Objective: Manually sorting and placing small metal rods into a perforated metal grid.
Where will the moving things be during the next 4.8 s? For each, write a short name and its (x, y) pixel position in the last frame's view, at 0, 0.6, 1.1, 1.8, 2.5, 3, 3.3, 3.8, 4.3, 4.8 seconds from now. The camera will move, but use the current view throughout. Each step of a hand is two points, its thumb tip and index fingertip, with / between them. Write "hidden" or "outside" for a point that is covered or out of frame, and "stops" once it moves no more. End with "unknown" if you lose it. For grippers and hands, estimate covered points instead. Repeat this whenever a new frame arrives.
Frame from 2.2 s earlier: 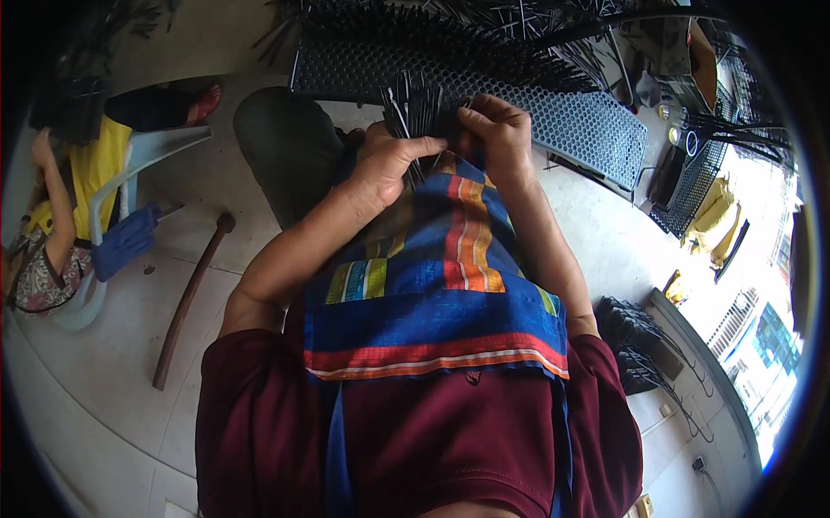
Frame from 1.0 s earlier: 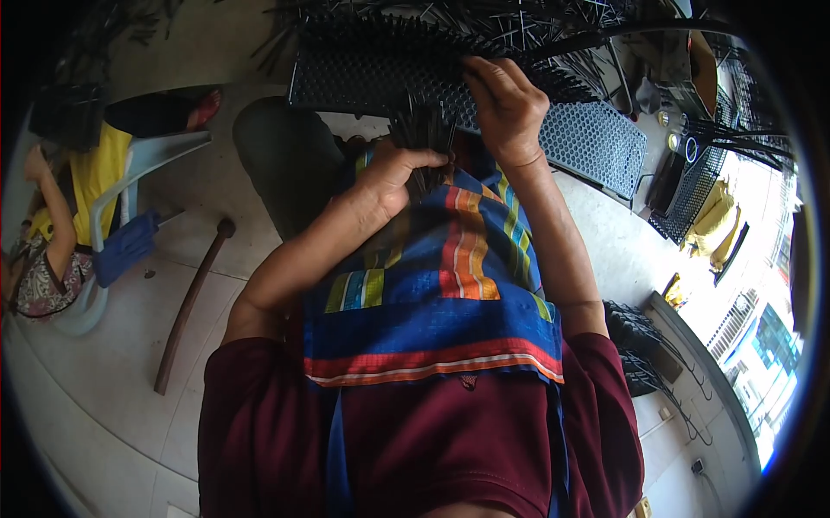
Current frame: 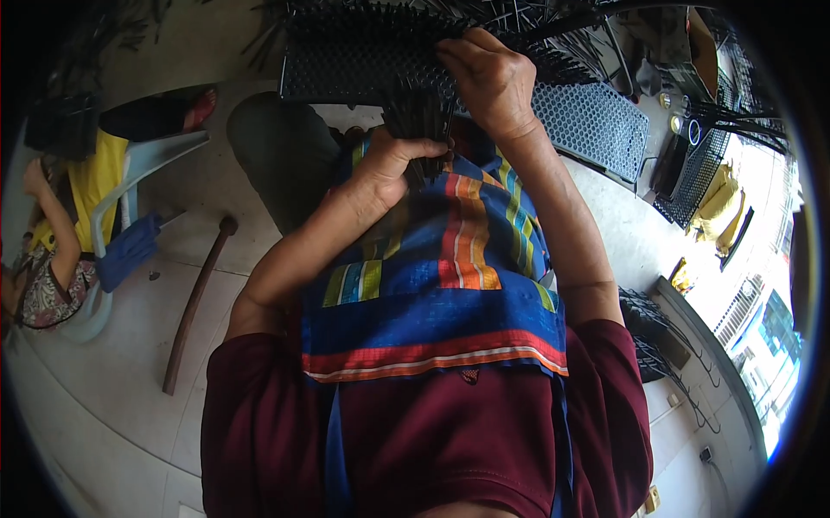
bundle of thin black metal rods: (420, 119) (418, 119) (426, 124) (436, 130) (430, 123) stops
thin black metal rod: hidden (446, 107) (503, 56) (474, 63) hidden hidden hidden hidden hidden hidden
thin black metal rod: hidden hidden hidden hidden (461, 115) (517, 68) (515, 67) (495, 71) (490, 62) (487, 68)
left hand: (442, 148)/(444, 126) (445, 146)/(449, 124) (450, 152)/(452, 132) (451, 156)/(457, 139) (456, 152)/(459, 130) (453, 152)/(453, 132) (453, 150)/(454, 130) (450, 156)/(452, 146) (447, 154)/(452, 140) (450, 157)/(452, 135)
right hand: (443, 54)/(443, 45) (457, 98)/(458, 93) (511, 60)/(514, 54) (485, 68)/(487, 58) (465, 122)/(467, 123) (522, 72)/(524, 68) (518, 74)/(522, 67) (499, 75)/(503, 68) (489, 84)/(495, 65) (494, 74)/(498, 66)

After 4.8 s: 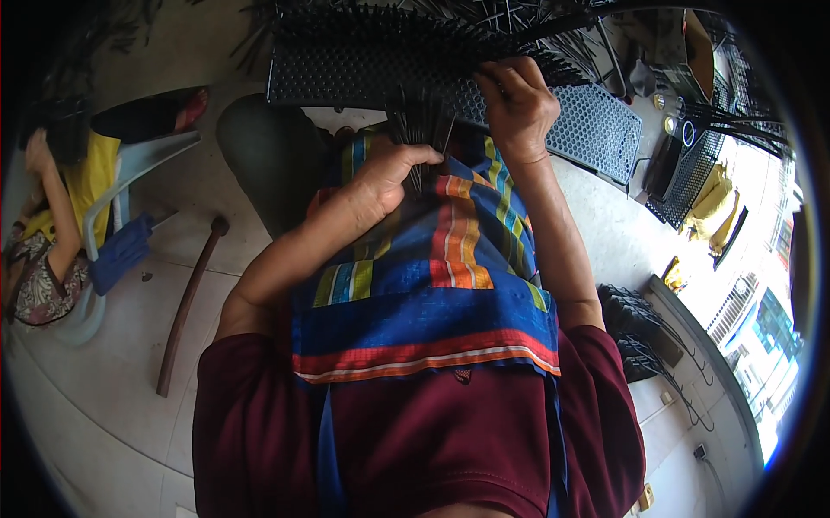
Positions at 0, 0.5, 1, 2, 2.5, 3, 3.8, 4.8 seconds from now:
bundle of thin black metal rods: (419, 127) (416, 127) (426, 128) (411, 127) (401, 126) (405, 126) (409, 127) (414, 139)
thin black metal rod: hidden (475, 116) (507, 81) hidden hidden hidden hidden hidden
thin black metal rod: hidden hidden hidden (457, 118) (464, 61) (446, 60) hidden hidden
thin black metal rod: hidden hidden hidden hidden hidden hidden (506, 69) (467, 66)
left hand: (439, 160)/(442, 137) (443, 153)/(448, 128) (444, 161)/(449, 141) (440, 155)/(442, 132) (424, 148)/(427, 131) (428, 146)/(432, 139) (433, 147)/(435, 135) (435, 164)/(440, 152)
right hand: (485, 75)/(488, 68) (481, 119)/(479, 117) (512, 87)/(516, 78) (461, 119)/(464, 126) (472, 70)/(477, 61) (456, 67)/(458, 56) (510, 75)/(509, 70) (476, 71)/(478, 60)

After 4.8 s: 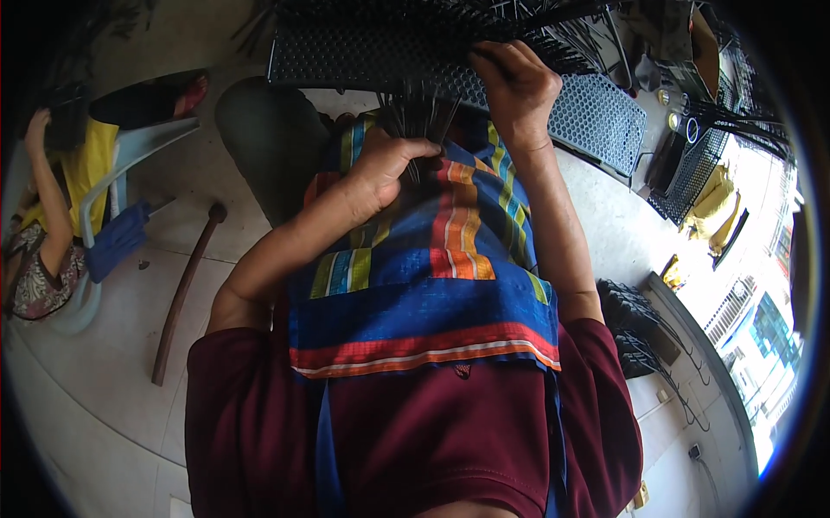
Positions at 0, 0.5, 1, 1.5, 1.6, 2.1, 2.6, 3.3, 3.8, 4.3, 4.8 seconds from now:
bundle of thin black metal rods: (415, 123) (411, 116) (402, 112) (415, 108) (418, 106) (417, 116) (423, 116) (407, 114) (433, 117) (431, 122) (420, 124)
thin black metal rod: hidden hidden hidden hidden (449, 103) (521, 66) (489, 64) hidden hidden hidden hidden
thin black metal rod: hidden hidden hidden hidden hidden hidden hidden hidden (474, 120) (473, 113) (545, 71)
left hand: (436, 149)/(442, 137) (435, 138)/(439, 130) (424, 134)/(429, 123) (437, 132)/(441, 119) (443, 131)/(447, 118) (443, 139)/(443, 124) (443, 139)/(442, 122) (437, 134)/(438, 120) (451, 136)/(458, 127) (453, 149)/(456, 131) (445, 150)/(448, 139)
right hand: (480, 56)/(482, 45) (472, 60)/(469, 44) (473, 57)/(481, 49) (461, 90)/(464, 100) (453, 107)/(453, 115) (522, 72)/(527, 65) (497, 72)/(502, 61) (483, 70)/(483, 59) (477, 126)/(474, 123) (477, 115)/(473, 113) (551, 77)/(551, 70)

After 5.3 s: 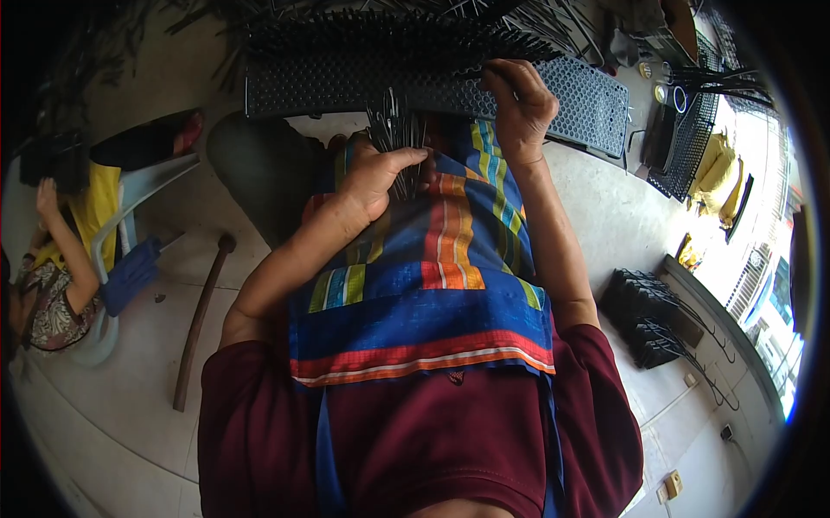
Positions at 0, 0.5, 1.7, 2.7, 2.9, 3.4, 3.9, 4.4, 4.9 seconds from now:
bundle of thin black metal rods: (397, 135) (239, 148) (255, 153) (299, 144) (305, 155) (297, 148) (301, 146) (291, 151) (300, 152)
perforated metal grid rack: (441, 87) (441, 87) (459, 73) (424, 80) stops
thin black metal rod: hidden hidden hidden (344, 121) (317, 76) (285, 67) (265, 80) hidden hidden
left hand: (426, 156)/(427, 148) (259, 127)/(244, 115) (285, 142)/(277, 139) (333, 146)/(333, 138) (331, 160)/(335, 154) (325, 154)/(330, 144) (330, 156)/(332, 149) (315, 153)/(323, 143) (324, 155)/(330, 146)
right hand: (489, 74)/(489, 65) (482, 66)/(485, 55) (539, 70)/(549, 53) (351, 120)/(351, 120) (325, 70)/(323, 64) (295, 68)/(289, 59) (274, 81)/(268, 71) (311, 95)/(312, 80) (330, 59)/(323, 54)

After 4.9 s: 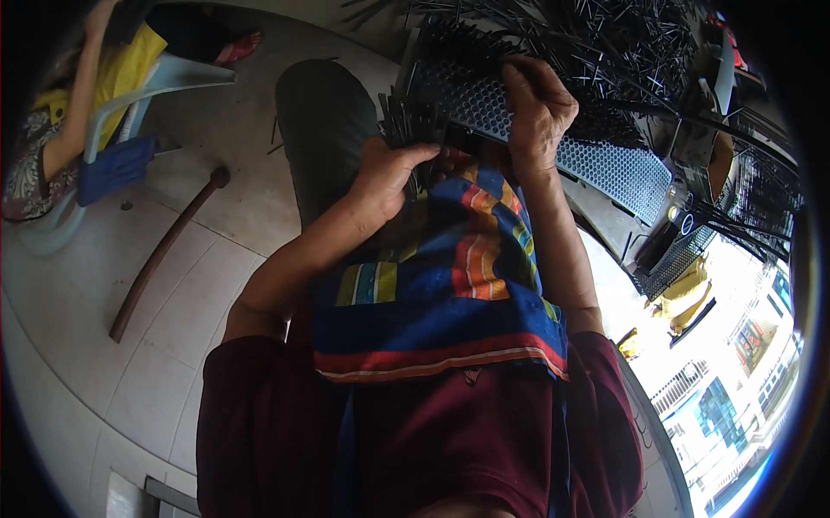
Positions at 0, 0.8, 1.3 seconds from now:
thin black metal rod: (501, 63) (458, 50) hidden
right hand: (502, 75)/(500, 67) (466, 60)/(465, 45) (448, 80)/(452, 59)

